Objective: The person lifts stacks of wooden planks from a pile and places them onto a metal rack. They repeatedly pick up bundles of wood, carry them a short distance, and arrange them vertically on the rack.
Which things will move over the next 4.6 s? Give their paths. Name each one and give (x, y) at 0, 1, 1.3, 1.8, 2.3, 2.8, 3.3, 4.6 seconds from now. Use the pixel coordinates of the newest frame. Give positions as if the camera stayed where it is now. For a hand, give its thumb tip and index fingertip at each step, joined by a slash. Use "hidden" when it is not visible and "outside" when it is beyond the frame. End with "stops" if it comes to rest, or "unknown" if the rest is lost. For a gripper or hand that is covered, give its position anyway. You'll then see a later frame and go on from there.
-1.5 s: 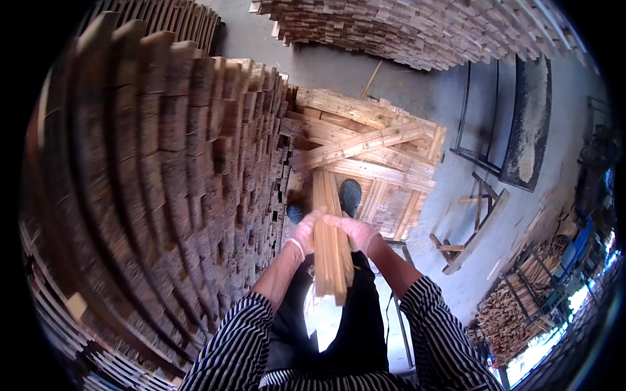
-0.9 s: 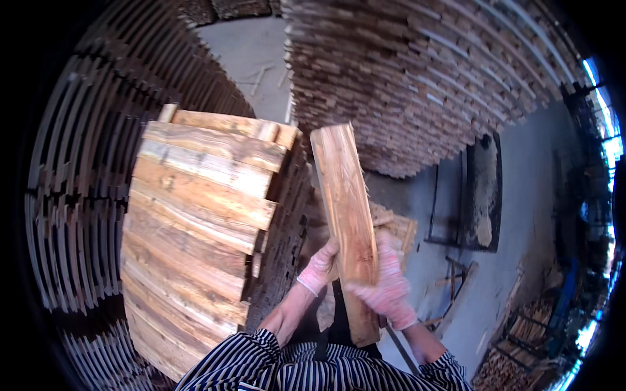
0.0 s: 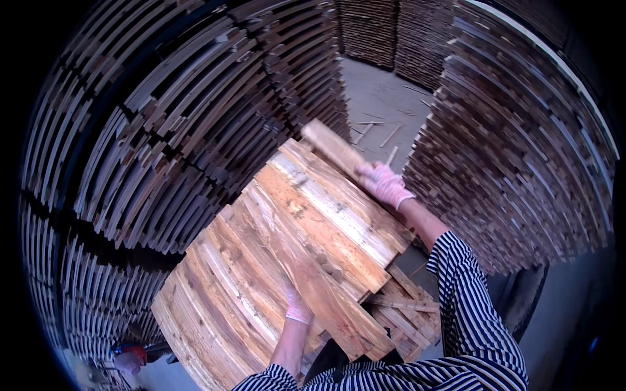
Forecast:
bundle of wooden planks: (308, 274) (237, 275) hidden hidden hidden hidden hidden hidden
brown wooden plank: hidden (209, 286) (211, 316) (201, 325) (183, 287) stops
tan wooden plank: hidden (266, 252) (324, 246) (310, 212) (263, 197) stops
golden wooden plank: hidden hidden hidden (229, 348) (229, 348) (228, 350) (235, 363) hidden
grainy wooden plank: hidden hidden hidden (337, 246) (337, 246) (340, 243) (358, 251) hidden
left hand: (279, 271)/(312, 255) (217, 295)/(218, 279) (223, 351)/(194, 320) (211, 338)/(192, 319) (191, 294)/(177, 276) (242, 359)/(219, 335) (247, 376)/(225, 352) (260, 366)/(244, 345)
right hand: (362, 183)/(359, 168) (273, 294)/(271, 232) (344, 264)/(318, 220) (324, 222)/(302, 198) (272, 201)/(250, 190) (321, 275)/(298, 244) (339, 276)/(311, 264) (383, 324)/(389, 316)

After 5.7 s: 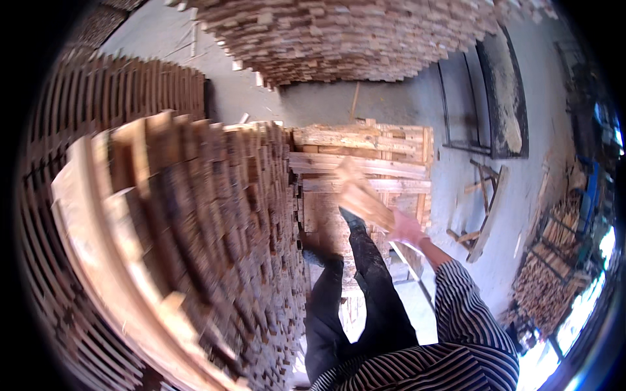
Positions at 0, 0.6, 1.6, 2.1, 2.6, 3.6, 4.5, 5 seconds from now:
tan wooden plank: (99, 267) (99, 267) (99, 267) (98, 267) (111, 345) outside outside outside
pale wooden plank: (367, 202) (202, 388) (139, 378) (117, 288) (113, 280) stops
pale knotty wooden plank: hidden hidden (166, 347) (166, 347) (166, 347) (155, 371) outside outside
left hand: (292, 356)/(274, 349) outside/(234, 367) outside (128, 317)/(113, 307) (139, 372)/(133, 367) outside outside outside
right hand: (388, 238)/(392, 213) outside/(216, 361) (150, 389)/(130, 372) (123, 294)/(117, 301) (104, 272)/(102, 281) (169, 373)/(150, 371) outside outside

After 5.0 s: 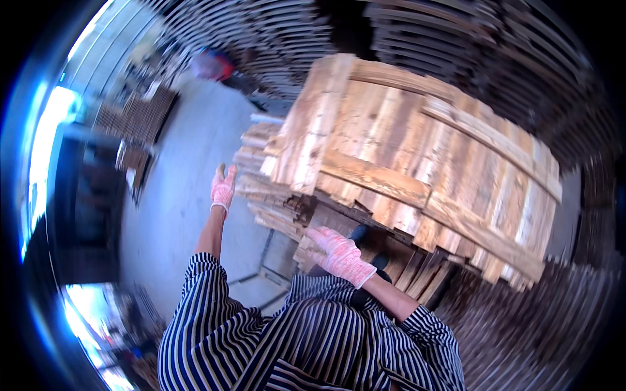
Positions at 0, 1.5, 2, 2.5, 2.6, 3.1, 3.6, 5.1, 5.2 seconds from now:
thick bundle of pale planks: hidden (264, 158) (265, 154) (265, 155) (258, 163) (248, 172) (229, 160) (362, 22) (373, 17)
left hand: (234, 166)/(223, 163) (265, 209)/(267, 212) (275, 163)/(277, 180) (272, 168)/(282, 174) (265, 176)/(277, 176) (253, 185)/(268, 183) (236, 165)/(254, 161) (367, 81)/(373, 63) (369, 77)/(374, 59)
right hand: (309, 254)/(308, 230) (283, 152)/(301, 151) (299, 143)/(313, 150) (291, 156)/(307, 161) (279, 163)/(295, 170) (268, 178)/(277, 184) (242, 152)/(256, 161) (367, 104)/(410, 61) (378, 89)/(413, 53)

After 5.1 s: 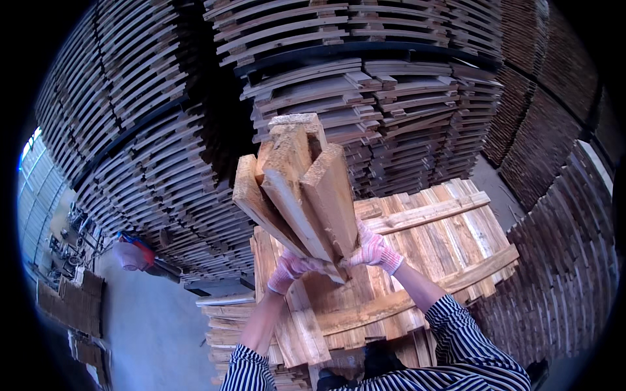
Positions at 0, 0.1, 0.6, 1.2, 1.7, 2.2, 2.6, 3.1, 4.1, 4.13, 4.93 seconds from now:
tan wooden plank: (272, 298) (272, 298) (272, 298) (271, 281) (271, 293) (270, 287) (257, 292) (268, 289) (265, 290) stops
pale knotty wooden plank: (298, 308) (298, 308) (298, 308) (296, 287) (287, 291) stops
thick bundle of pale planks: (301, 200) (309, 192) (410, 250) hidden hidden hidden hidden hidden hidden hidden hidden
orange wooden plank: hidden hidden hidden (351, 275) (351, 272) (308, 287) stops
reddish wooden plank: hidden hidden hidden (407, 251) (407, 251) (407, 251) (394, 245) (360, 266) (345, 275) stops
rough pale wooden plank: hidden hidden hidden (425, 238) (425, 238) (425, 238) (425, 238) (425, 238) (424, 239) (423, 239) (396, 258)
left hand: (319, 246)/(310, 224) (322, 242)/(310, 221) (392, 233)/(385, 234) (292, 278)/(257, 276) (270, 274)/(257, 263) (273, 270)/(260, 258) (259, 274)/(249, 262) (269, 270)/(260, 257) (265, 270)/(255, 258) (264, 270)/(255, 258) (259, 273)/(251, 262)
right hand: (338, 267)/(341, 208) (341, 252)/(341, 200) (420, 228)/(413, 233) (339, 284)/(361, 249) (342, 279)/(356, 242) (338, 275)/(351, 247) (379, 249)/(394, 226) (362, 257)/(367, 251) (416, 244)/(424, 226) (413, 245)/(422, 226) (400, 253)/(405, 241)

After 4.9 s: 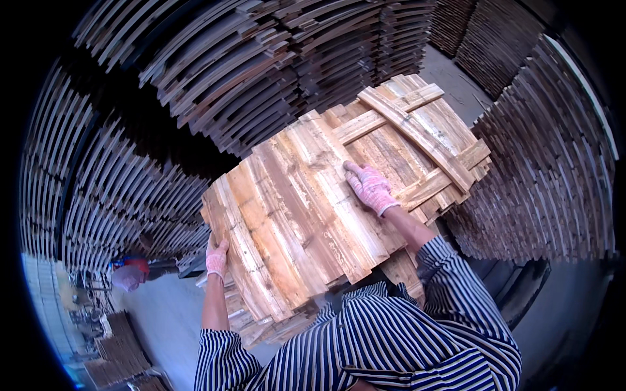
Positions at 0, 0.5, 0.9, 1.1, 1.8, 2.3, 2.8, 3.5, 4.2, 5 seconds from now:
narrow wooden plank: (421, 137) (379, 162) (370, 174) (369, 165) hidden hidden hidden hidden hidden hidden
small bundle of pale planks: hidden hidden hidden hidden hidden (255, 295) (255, 295) (255, 295) (259, 296) (247, 317)
left hand: (225, 240)/(216, 232) (226, 240)/(217, 232) (221, 240)/(224, 242) (227, 232)/(239, 235) (203, 285)/(214, 277) (333, 368)/(323, 369) (310, 343)/(315, 341) (280, 299)/(289, 301) (273, 300)/(281, 298) (246, 328)/(251, 319)
right hand: (351, 176)/(355, 160) (375, 159)/(381, 139) (365, 165)/(376, 146) (368, 165)/(377, 144) (365, 167)/(377, 146) (257, 354)/(239, 343) outside (270, 301)/(252, 286) (273, 295)/(262, 279) (239, 324)/(245, 322)

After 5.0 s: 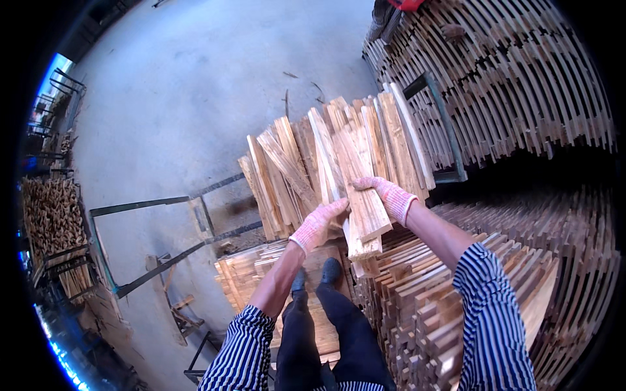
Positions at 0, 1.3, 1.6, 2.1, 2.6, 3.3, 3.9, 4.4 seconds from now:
small bundle of pale planks: (350, 191) (573, 342) (499, 373) (483, 376) (480, 380) (497, 388) (486, 385) (542, 318)

